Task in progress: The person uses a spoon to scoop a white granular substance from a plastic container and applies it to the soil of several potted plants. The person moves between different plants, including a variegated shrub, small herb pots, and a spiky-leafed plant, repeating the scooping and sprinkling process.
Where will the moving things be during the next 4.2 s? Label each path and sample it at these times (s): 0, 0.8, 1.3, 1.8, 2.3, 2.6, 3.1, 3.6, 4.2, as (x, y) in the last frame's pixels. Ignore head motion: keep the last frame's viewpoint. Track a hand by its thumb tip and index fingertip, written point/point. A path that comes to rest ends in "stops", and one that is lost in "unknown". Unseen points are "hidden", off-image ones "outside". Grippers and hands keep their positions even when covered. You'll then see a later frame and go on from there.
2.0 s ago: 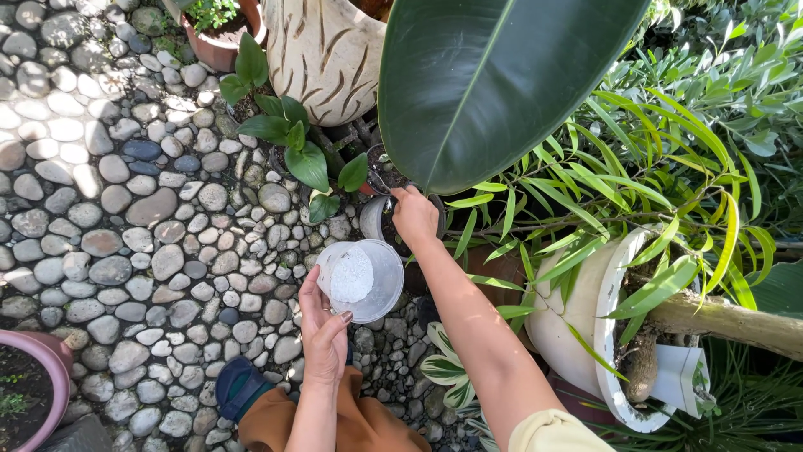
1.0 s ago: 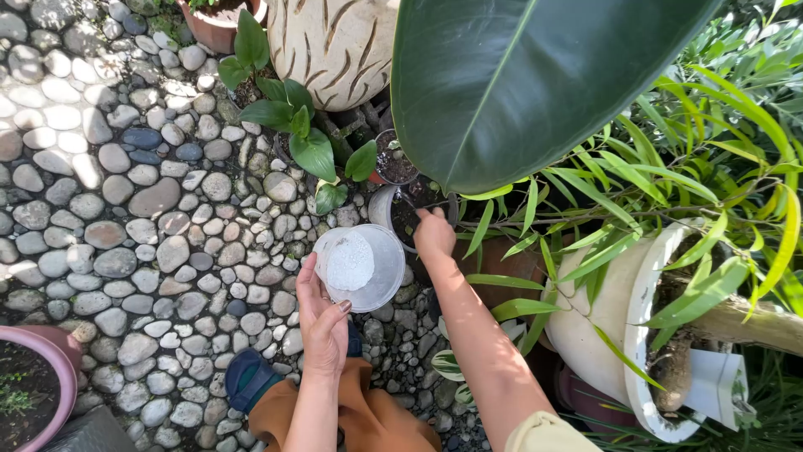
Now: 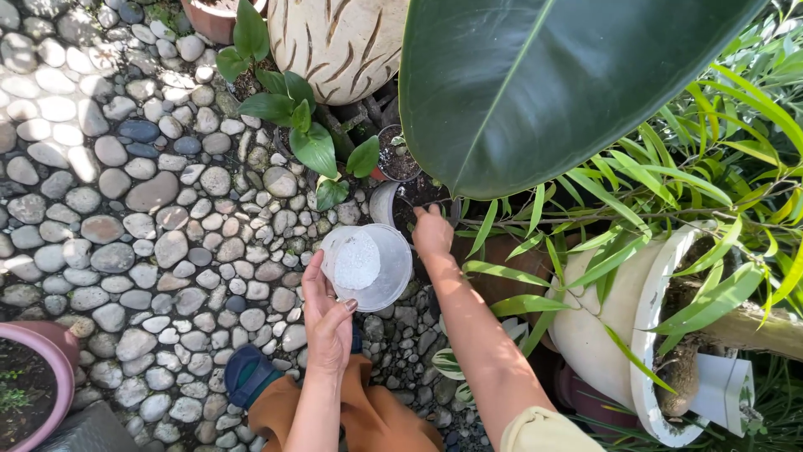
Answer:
clear plastic container of white granules: (366, 266) (360, 270) (362, 291) (324, 424) hidden hidden hidden outside outside
metal spoon: hidden (413, 211) (434, 235) (418, 429) hidden hidden hidden outside outside
left hand: (353, 305)/(321, 248) (346, 307)/(317, 249) (353, 333)/(314, 281) outside/(215, 400) unknown
right hand: (424, 226)/(417, 209) (421, 220)/(418, 208) (447, 269)/(440, 253) outside/(465, 447) unknown

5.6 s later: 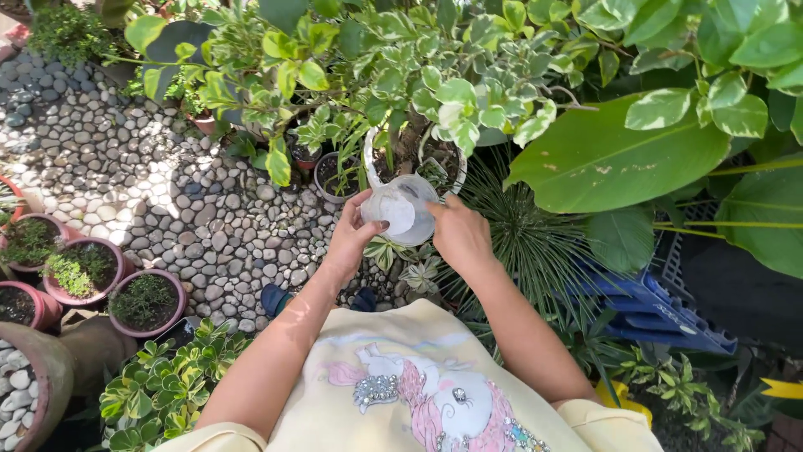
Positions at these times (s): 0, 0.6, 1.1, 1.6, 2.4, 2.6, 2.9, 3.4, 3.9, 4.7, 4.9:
clear plastic container of white granules: (400, 210) (411, 224) (411, 242) (410, 232) (349, 254) (351, 249) (353, 244) (359, 237) (360, 235) (348, 235) (357, 228)
metal spoon: (415, 198) (423, 242) (411, 259) (433, 240) hidden hidden hidden hidden hidden hidden hidden
left hand: (383, 226)/(372, 192) (385, 236)/(380, 204) (389, 250)/(385, 222) (390, 241)/(383, 215) (328, 271)/(320, 244) (330, 268)/(322, 242) (332, 260)/(323, 233) (337, 252)/(332, 226) (337, 250)/(331, 223) (325, 253)/(317, 225) (334, 247)/(328, 219)
right hand: (440, 226)/(426, 209) (455, 258)/(431, 247) (432, 264)/(420, 256) (453, 256)/(443, 244) (403, 194)/(397, 181) (402, 195)/(399, 183) (398, 181)/(400, 175) (416, 195)/(416, 190) (442, 145)/(449, 125) (450, 140)/(452, 123) (463, 166)/(463, 154)

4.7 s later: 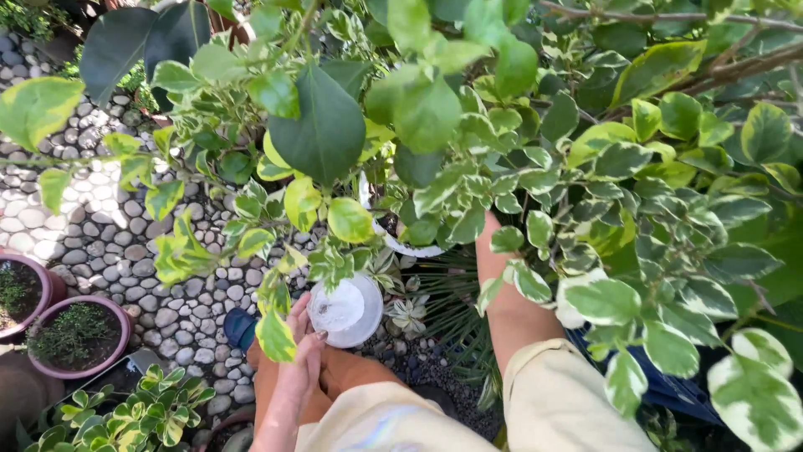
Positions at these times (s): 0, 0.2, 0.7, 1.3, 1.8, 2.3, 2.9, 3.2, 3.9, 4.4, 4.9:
clear plastic container of white granules: (345, 310) (356, 304) (377, 290) (366, 297) (364, 298) (347, 306) (355, 291) (376, 274) (396, 341) (422, 377) (411, 357)
metal spoon: hidden hidden (437, 260) (412, 257) (390, 254) (395, 251) (399, 249) (431, 243) (399, 348) (433, 410) (433, 400)
left hand: (318, 336)/(308, 294) (330, 330)/(322, 289) (347, 312)/(339, 274) (338, 323)/(328, 285) (338, 323)/(328, 283) (321, 332)/(311, 292) (329, 315)/(319, 275) (348, 298)/(333, 263) (370, 336)/(385, 303) (404, 368)/(416, 338) (396, 347)/(409, 328)
right hand: (453, 180)/(456, 161) (466, 210)/(466, 196) (450, 278)/(446, 264) (444, 273)/(438, 257) (409, 266)/(403, 255) (395, 253)/(393, 238) (417, 260)/(412, 251) (441, 260)/(435, 246) (385, 374)/(392, 355) (423, 448)/(429, 425) (418, 425)/(426, 414)

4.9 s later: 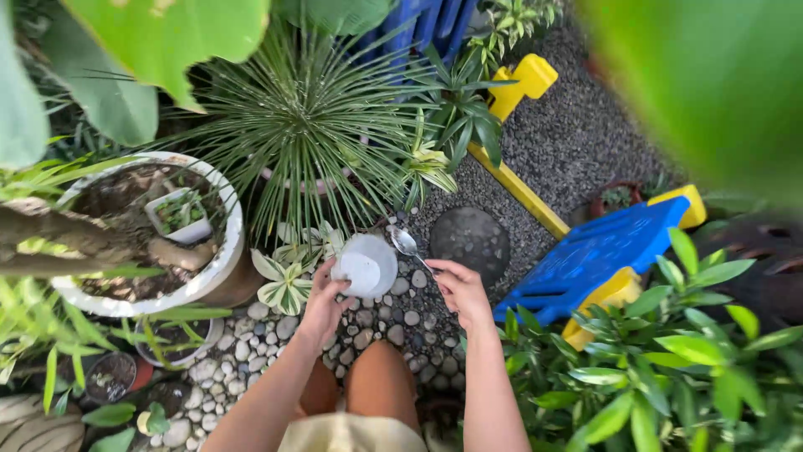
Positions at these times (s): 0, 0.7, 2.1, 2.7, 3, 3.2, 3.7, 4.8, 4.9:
clear plastic container of white granules: (365, 266) (366, 288) (360, 288) (397, 269) (401, 265) (400, 265) (393, 264) (337, 278) (336, 273)
metal spoon: (414, 252) (385, 230) hidden (411, 267) (411, 263) (413, 270) (418, 270) hidden hidden
left hand: (344, 285)/(335, 260) (348, 305)/(342, 279) (344, 304)/(336, 281) (383, 286)/(371, 259) (393, 284)/(378, 257) (389, 283)/(376, 257) (377, 278)/(369, 252) (315, 293)/(307, 261) (316, 287)/(309, 255)
right hand: (435, 277)/(427, 264) (387, 238)/(386, 235) (387, 250)/(385, 242) (423, 290)/(417, 276) (423, 281)/(417, 267) (427, 282)/(422, 272) (435, 286)/(430, 276) (369, 256)/(367, 254) (369, 257)/(368, 254)

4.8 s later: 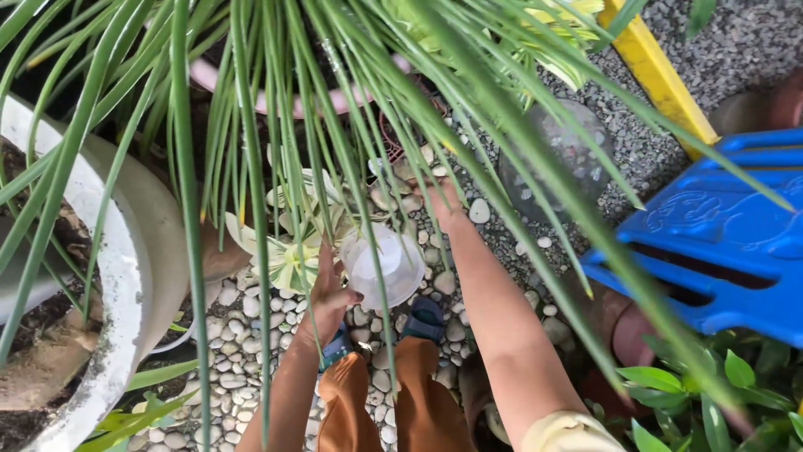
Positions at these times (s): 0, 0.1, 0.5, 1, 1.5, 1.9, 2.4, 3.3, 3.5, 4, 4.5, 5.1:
clear plastic container of white granules: (383, 266) (382, 262) (386, 260) (391, 261) (460, 261) (591, 280) (632, 276) (677, 261) (675, 240) (680, 243) (655, 228) (653, 242)
metal spoon: hidden hidden hidden hidden (543, 241) (619, 277) (654, 281) (715, 257) (694, 267) (697, 245) (683, 225) (671, 250)
left hand: (350, 301)/(329, 232) (352, 297)/(331, 225) (358, 297)/(336, 222) (357, 296)/(336, 230) (426, 291)/(406, 214) (557, 313)/(507, 226) (601, 321)/(537, 214) (649, 322)/(569, 191) (652, 309)/(567, 182) (648, 298)/(570, 184) (632, 295)/(567, 193) (624, 305)/(573, 197)
right hand: (416, 191)/(412, 186) (416, 190)/(412, 184) (411, 183)/(408, 175) (412, 186)/(410, 178) (560, 287)/(555, 266) (642, 337)/(633, 303) (687, 344)/(669, 308) (741, 324)/(731, 276) (736, 328)/(723, 288) (741, 317)/(723, 271) (721, 302)/(710, 251) (731, 320)/(711, 269)

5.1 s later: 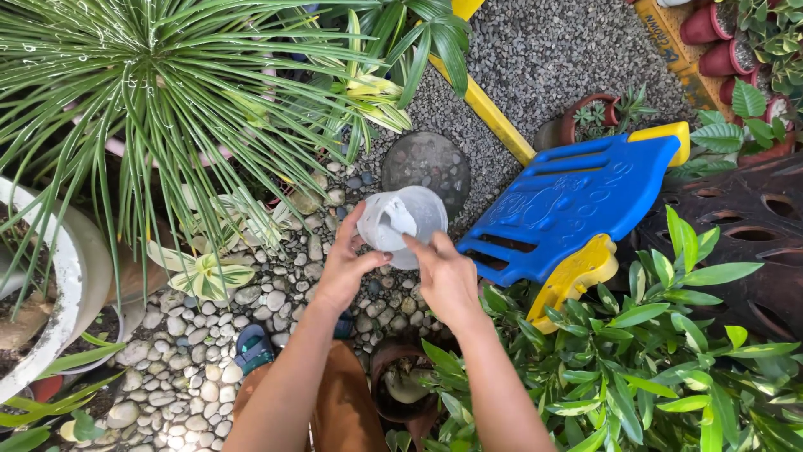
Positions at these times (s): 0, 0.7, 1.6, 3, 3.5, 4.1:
clear plastic container of white granules: (403, 226) (397, 251) (390, 230) (352, 270) (344, 261) (326, 264)
metal spoon: (395, 227) (390, 248) (404, 228) hidden hidden hidden
left hand: (385, 261)/(364, 205) (371, 259)/(372, 212) (375, 252)/(354, 215) (344, 281)/(328, 240) (307, 245)/(321, 231) (301, 284)/(288, 241)
right hand: (430, 260)/(412, 235) (435, 273)/(399, 252) (439, 261)/(425, 243) (359, 154)/(372, 136) (354, 152)/(352, 145) (350, 145)/(354, 128)

